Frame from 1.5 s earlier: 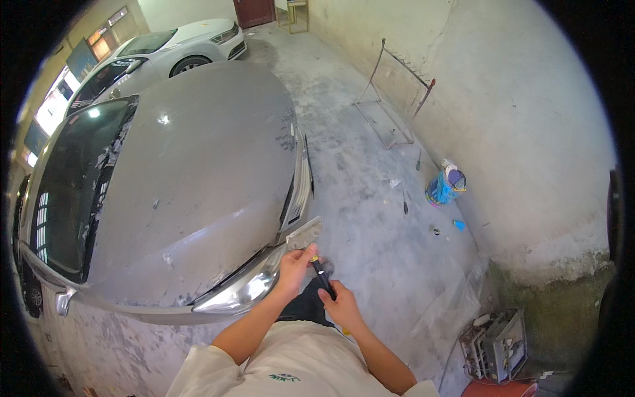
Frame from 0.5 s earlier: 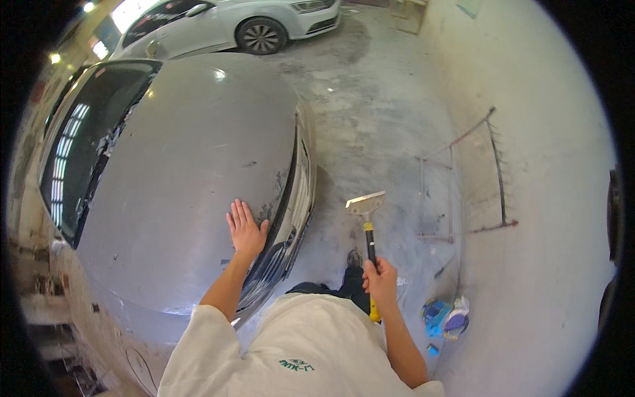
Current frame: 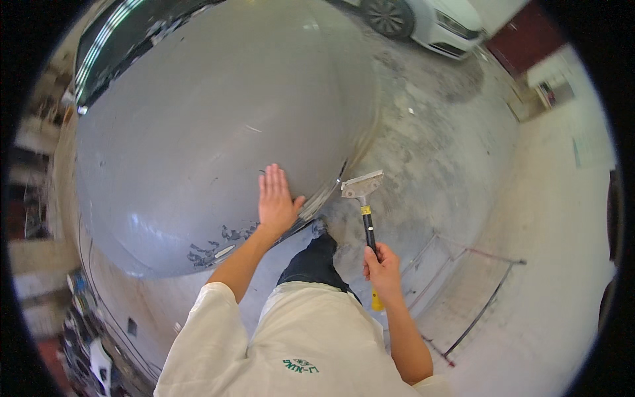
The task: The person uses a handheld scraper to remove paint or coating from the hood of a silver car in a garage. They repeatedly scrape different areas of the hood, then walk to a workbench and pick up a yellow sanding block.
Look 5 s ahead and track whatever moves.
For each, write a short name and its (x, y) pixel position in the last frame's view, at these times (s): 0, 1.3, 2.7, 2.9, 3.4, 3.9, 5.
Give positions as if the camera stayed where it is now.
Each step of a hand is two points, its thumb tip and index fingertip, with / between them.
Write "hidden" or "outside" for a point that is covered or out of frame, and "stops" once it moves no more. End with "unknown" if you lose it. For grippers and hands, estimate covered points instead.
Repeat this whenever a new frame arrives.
scraper with black and yellow handle: (369, 230) (340, 169) (317, 171) (314, 169) (318, 170) (316, 172) (305, 151)
left hand: (302, 196)/(279, 170) (340, 173)/(322, 156) (307, 154)/(296, 156) (307, 150)/(294, 153) (311, 150)/(302, 155) (306, 148)/(298, 155) (294, 130)/(285, 136)
right hand: (365, 248)/(364, 250) (353, 178)/(336, 162) (319, 176)/(301, 161) (311, 173)/(295, 159) (351, 197)/(339, 172) (346, 197)/(332, 172) (327, 171)/(318, 150)

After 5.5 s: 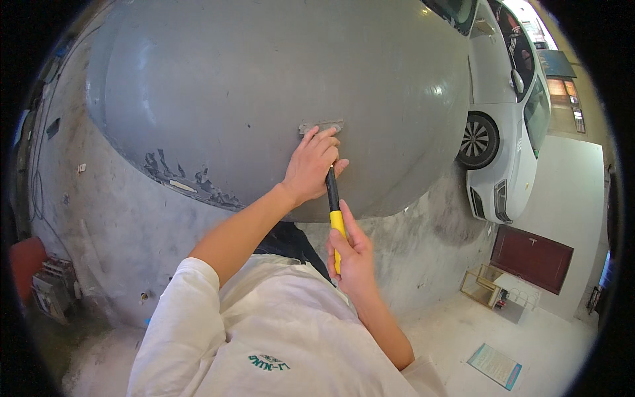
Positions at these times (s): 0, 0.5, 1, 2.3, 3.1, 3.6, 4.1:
scraper with black and yellow handle: (332, 191) (342, 178) (313, 181) (309, 193) (324, 170) (308, 179) (296, 184)
left hand: (344, 162)/(333, 158) (326, 167)/(327, 136) (280, 177)/(265, 141) (315, 158)/(306, 148) (273, 180)/(267, 144) (274, 196)/(250, 163) (245, 176)/(216, 146)
right hand: (333, 231)/(341, 202) (342, 227)/(353, 198) (321, 235)/(327, 204) (316, 244)/(323, 211) (329, 226)/(339, 193) (326, 231)/(329, 198) (327, 235)/(323, 204)

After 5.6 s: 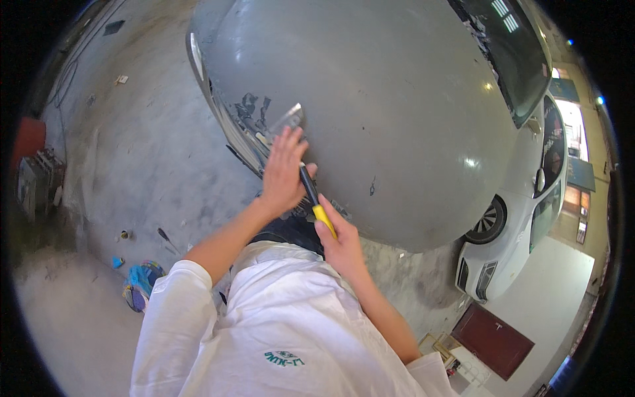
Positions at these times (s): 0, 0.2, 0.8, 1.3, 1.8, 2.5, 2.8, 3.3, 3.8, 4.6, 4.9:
scraper with black and yellow handle: (309, 185) (312, 178) (352, 170) (385, 120) (434, 230) (405, 236) (412, 225) (422, 261) (452, 261) (493, 208) (500, 176)
left hand: (315, 169)/(307, 142) (312, 164)/(306, 131) (359, 158)/(360, 133) (341, 143)/(344, 105) (413, 172)/(418, 137) (361, 113)/(359, 86) (359, 194)/(371, 167) (397, 162)/(407, 140) (442, 165)/(444, 142) (464, 158)/(468, 141) (476, 148)/(476, 132)
right hand: (318, 224)/(323, 198) (320, 229)/(327, 200) (354, 213)/(358, 190) (373, 153)/(370, 142) (402, 260)/(399, 252) (384, 256)/(378, 253) (388, 251)/(385, 244) (416, 266)/(412, 264) (450, 262)/(445, 265) (493, 209)/(490, 214) (500, 179)/(497, 184)

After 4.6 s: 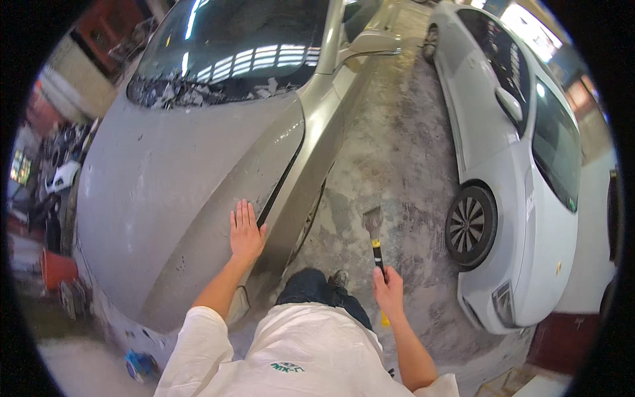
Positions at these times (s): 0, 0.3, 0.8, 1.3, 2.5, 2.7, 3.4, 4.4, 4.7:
scraper with black and yellow handle: (379, 264) (359, 200) (346, 147) (335, 131) (326, 120) (325, 117) (324, 112) (320, 120) (317, 124)
left hand: (265, 226)/(249, 203) (288, 193)/(268, 173) (310, 188)/(299, 165) (323, 163)/(311, 157) (326, 125)/(319, 124) (326, 123)/(321, 121) (321, 118)/(319, 120) (316, 121)/(315, 127) (310, 126)/(310, 134)
right hand: (375, 268)/(376, 278) (359, 206)/(361, 218) (349, 152)/(356, 162) (339, 129)/(349, 128) (328, 120)/(335, 116) (330, 118)/(336, 113) (327, 116)/(333, 110) (321, 124)/(326, 120) (318, 128)/(319, 126)

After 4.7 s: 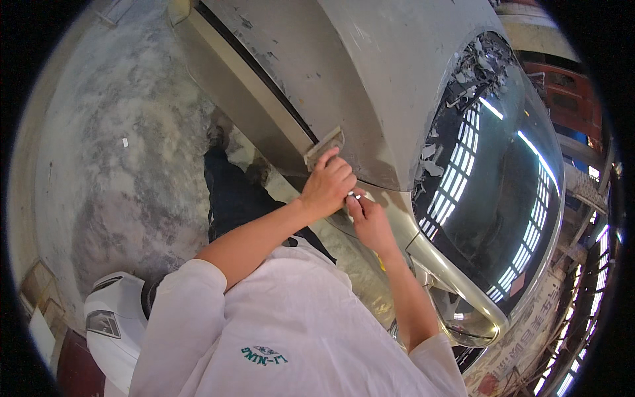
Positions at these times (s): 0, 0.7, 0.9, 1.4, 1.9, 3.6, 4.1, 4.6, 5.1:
scraper with black and yellow handle: (351, 197) (332, 164) (328, 157) (330, 155) (312, 131) (292, 91) (289, 85) (281, 70) (266, 57)
left hand: (353, 186)/(342, 180) (344, 160)/(328, 156) (339, 151)/(324, 150) (334, 146)/(322, 142) (319, 124)/(306, 121) (297, 93)/(288, 91) (285, 74)/(278, 74) (276, 67)/(270, 63) (270, 56)/(263, 55)
right hand: (346, 196)/(348, 199) (332, 167)/(337, 177) (330, 163)/(336, 176) (326, 155)/(330, 171) (312, 132)/(317, 151) (293, 96)/(300, 119) (280, 75)/(283, 95) (270, 63)/(275, 79) (263, 55)/(272, 82)

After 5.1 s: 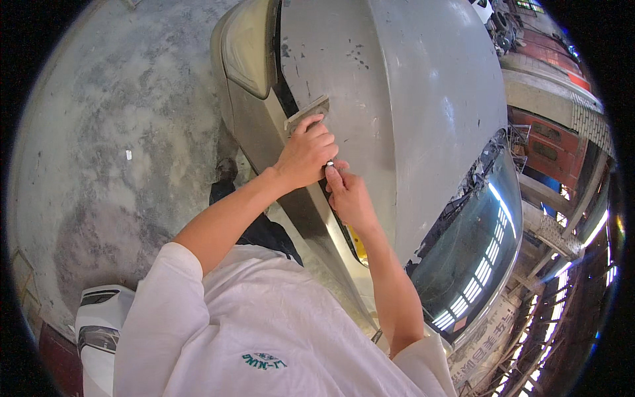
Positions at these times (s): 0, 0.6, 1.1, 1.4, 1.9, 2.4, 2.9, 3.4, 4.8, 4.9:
scraper with black and yellow handle: (330, 173) (329, 157) (333, 153) (330, 139) (325, 126) (338, 116) (362, 183) (363, 202) (302, 152) (293, 146)
left hand: (333, 172)/(327, 168) (330, 154)/(324, 150) (326, 140)/(322, 136) (324, 127)/(321, 123) (322, 118)/(316, 112) (314, 104)/(314, 87) (284, 84)/(282, 92) (281, 98)/(280, 99) (240, 43)/(236, 46) (249, 67)/(250, 56)
right hand: (333, 177)/(331, 197) (329, 157)/(328, 183) (326, 137)/(326, 164) (325, 127)/(324, 148) (319, 113)/(319, 137) (337, 107)/(332, 135) (365, 187)/(349, 205) (364, 207)/(350, 222) (303, 156)/(292, 179) (292, 148)/(283, 171)

